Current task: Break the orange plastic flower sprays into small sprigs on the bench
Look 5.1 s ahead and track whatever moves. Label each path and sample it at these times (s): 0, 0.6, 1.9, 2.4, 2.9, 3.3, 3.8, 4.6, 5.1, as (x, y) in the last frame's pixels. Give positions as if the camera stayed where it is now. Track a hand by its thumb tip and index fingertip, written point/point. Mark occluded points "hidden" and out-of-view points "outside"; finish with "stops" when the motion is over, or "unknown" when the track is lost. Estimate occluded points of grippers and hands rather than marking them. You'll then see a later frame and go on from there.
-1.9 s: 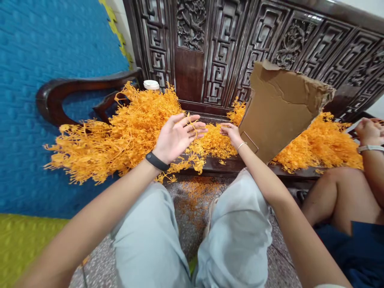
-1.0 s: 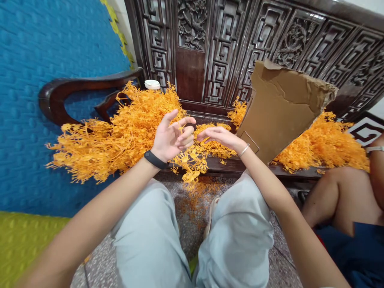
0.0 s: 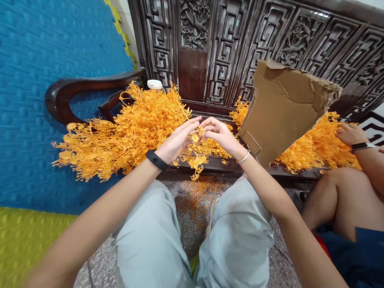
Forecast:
orange plastic flower spray: (195, 154) (197, 150) (194, 151) (200, 150) (192, 151) (200, 159) (202, 167) (199, 167) (202, 158)
small orange plastic sprig: hidden hidden hidden hidden hidden hidden hidden (212, 118) (222, 130)
left hand: (201, 123)/(205, 119) (199, 120)/(206, 123) (199, 122)/(199, 136) (200, 122)/(202, 132) (200, 117)/(192, 135) (196, 117)/(183, 136) (195, 115)/(179, 144) (198, 115)/(187, 146) (205, 130)/(216, 132)
right hand: (200, 134)/(201, 128) (204, 130)/(210, 129) (201, 134)/(203, 131) (204, 129)/(206, 129) (207, 129)/(210, 136) (209, 132)/(212, 138) (212, 142)/(211, 146) (214, 113)/(212, 121) (221, 133)/(223, 132)

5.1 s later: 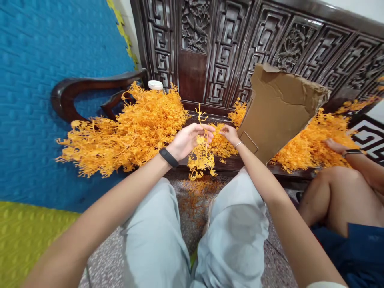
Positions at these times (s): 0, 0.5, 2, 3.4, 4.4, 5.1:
orange plastic flower spray: (201, 154) (196, 151) (198, 156) (193, 160) (184, 152) (191, 143)
left hand: (204, 128)/(214, 131) (205, 128)/(207, 125) (203, 122)/(193, 135) (189, 110)/(178, 135) (195, 119)/(185, 135) (201, 128)/(198, 116)
right hand: (219, 133)/(221, 132) (216, 120)/(215, 125) (209, 133)/(213, 136) (222, 113)/(218, 115) (207, 137)/(204, 140) (200, 134)/(204, 132)

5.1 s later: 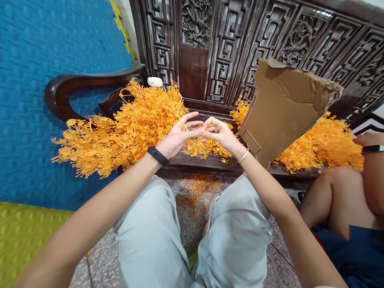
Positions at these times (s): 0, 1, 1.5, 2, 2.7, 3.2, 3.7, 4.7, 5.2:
orange plastic flower spray: (191, 144) (192, 145) (190, 145) (193, 142) (202, 168) (202, 198) (192, 143) (186, 149) (191, 149)
small orange plastic sprig: hidden hidden hidden hidden hidden (231, 162) (222, 131) hidden hidden
left hand: (203, 128)/(199, 115) (205, 135)/(203, 137) (201, 137)/(198, 140) (199, 131)/(195, 137) (197, 150)/(187, 153) (188, 151)/(172, 163) (188, 124)/(182, 132) (198, 140)/(196, 135) (202, 136)/(196, 141)
right hand: (201, 135)/(206, 131) (203, 135)/(201, 130) (202, 134)/(197, 130) (199, 134)/(200, 133) (209, 151)/(209, 150) (225, 154)/(215, 155) (220, 126)/(221, 125) (223, 126)/(224, 125) (199, 136)/(200, 137)

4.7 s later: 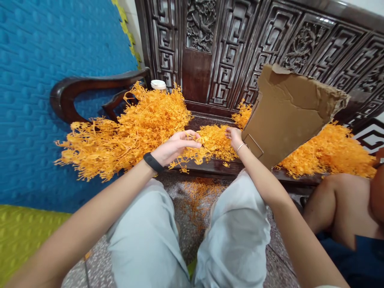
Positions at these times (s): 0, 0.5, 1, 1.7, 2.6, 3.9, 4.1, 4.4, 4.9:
orange plastic flower spray: (191, 154) (195, 153) (204, 155) (212, 158) (207, 156) (199, 145) (200, 146) (199, 151) (199, 152)
left hand: (203, 145)/(200, 140) (207, 141)/(200, 146) (210, 132)/(200, 146) (203, 136)/(194, 143) (202, 130)/(194, 139) (205, 141)/(204, 131) (207, 144)/(206, 132) (206, 143)/(206, 135) (214, 143)/(209, 142)
right hand: (226, 130)/(227, 129) (203, 141)/(204, 142) (208, 135)/(212, 141) (213, 136)/(216, 139) (220, 117)/(218, 121) (207, 138)/(206, 132) (204, 142)/(207, 135) (208, 138)/(212, 134) (209, 136)/(211, 130)

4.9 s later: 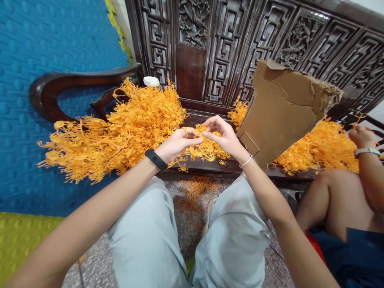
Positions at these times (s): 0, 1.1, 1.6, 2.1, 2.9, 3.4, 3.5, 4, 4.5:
orange plastic flower spray: (192, 150) (194, 147) (193, 149) (202, 154) (190, 160) (190, 155) (188, 156) (186, 154) (184, 152)
left hand: (208, 141)/(203, 140) (204, 141)/(204, 143) (200, 135)/(198, 143) (205, 136)/(190, 142) (185, 123)/(163, 140) (196, 145)/(201, 145) (198, 146)/(200, 142) (202, 140)/(195, 143) (198, 135)/(191, 138)
right hand: (202, 134)/(204, 128) (204, 133)/(209, 134) (203, 132)/(207, 134) (208, 132)/(209, 132) (235, 106)/(228, 112) (218, 124)/(218, 125) (219, 126)/(219, 127) (215, 120)/(214, 125) (196, 140)/(197, 142)

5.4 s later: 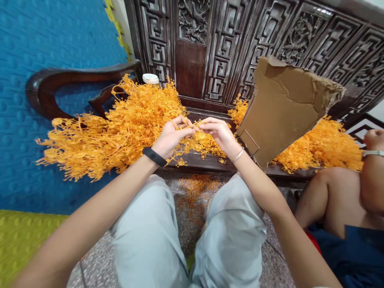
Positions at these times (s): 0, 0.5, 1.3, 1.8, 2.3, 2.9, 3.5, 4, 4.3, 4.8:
orange plastic flower spray: (189, 144) (189, 148) (192, 152) (194, 156) (198, 160) (188, 153) (181, 153) (187, 150) (186, 150) (184, 147)
small orange plastic sprig: hidden hidden hidden hidden (222, 108) (219, 125) hidden hidden hidden hidden
left hand: (199, 131)/(192, 128) (200, 130)/(198, 134) (195, 131)/(185, 134) (192, 135)/(180, 138) (191, 130)/(174, 137) (198, 129)/(194, 129) (191, 127)/(189, 126) (194, 127)/(191, 125) (197, 129)/(187, 128) (200, 136)/(197, 125)
right hand: (201, 128)/(201, 126) (199, 131)/(201, 131) (199, 132)/(202, 133) (200, 135)/(204, 136) (219, 109)/(218, 114) (218, 128)/(219, 126) (212, 114)/(211, 122) (193, 130)/(202, 129) (194, 129)/(206, 128) (196, 129)/(200, 131)

